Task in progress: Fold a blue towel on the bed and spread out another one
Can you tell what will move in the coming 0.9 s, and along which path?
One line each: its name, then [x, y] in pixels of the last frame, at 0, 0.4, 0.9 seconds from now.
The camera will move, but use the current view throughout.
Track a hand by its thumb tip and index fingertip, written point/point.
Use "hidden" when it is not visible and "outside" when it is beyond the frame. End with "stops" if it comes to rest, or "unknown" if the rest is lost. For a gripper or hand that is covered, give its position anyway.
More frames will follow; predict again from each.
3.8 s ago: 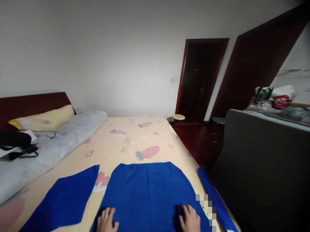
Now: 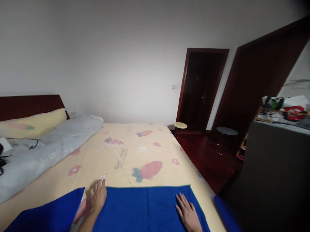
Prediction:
left hand: [103, 189]/[106, 181] [141, 205]/[142, 192] [117, 197]/[117, 187]
right hand: [175, 206]/[175, 195] [149, 205]/[147, 194] [177, 196]/[178, 187]

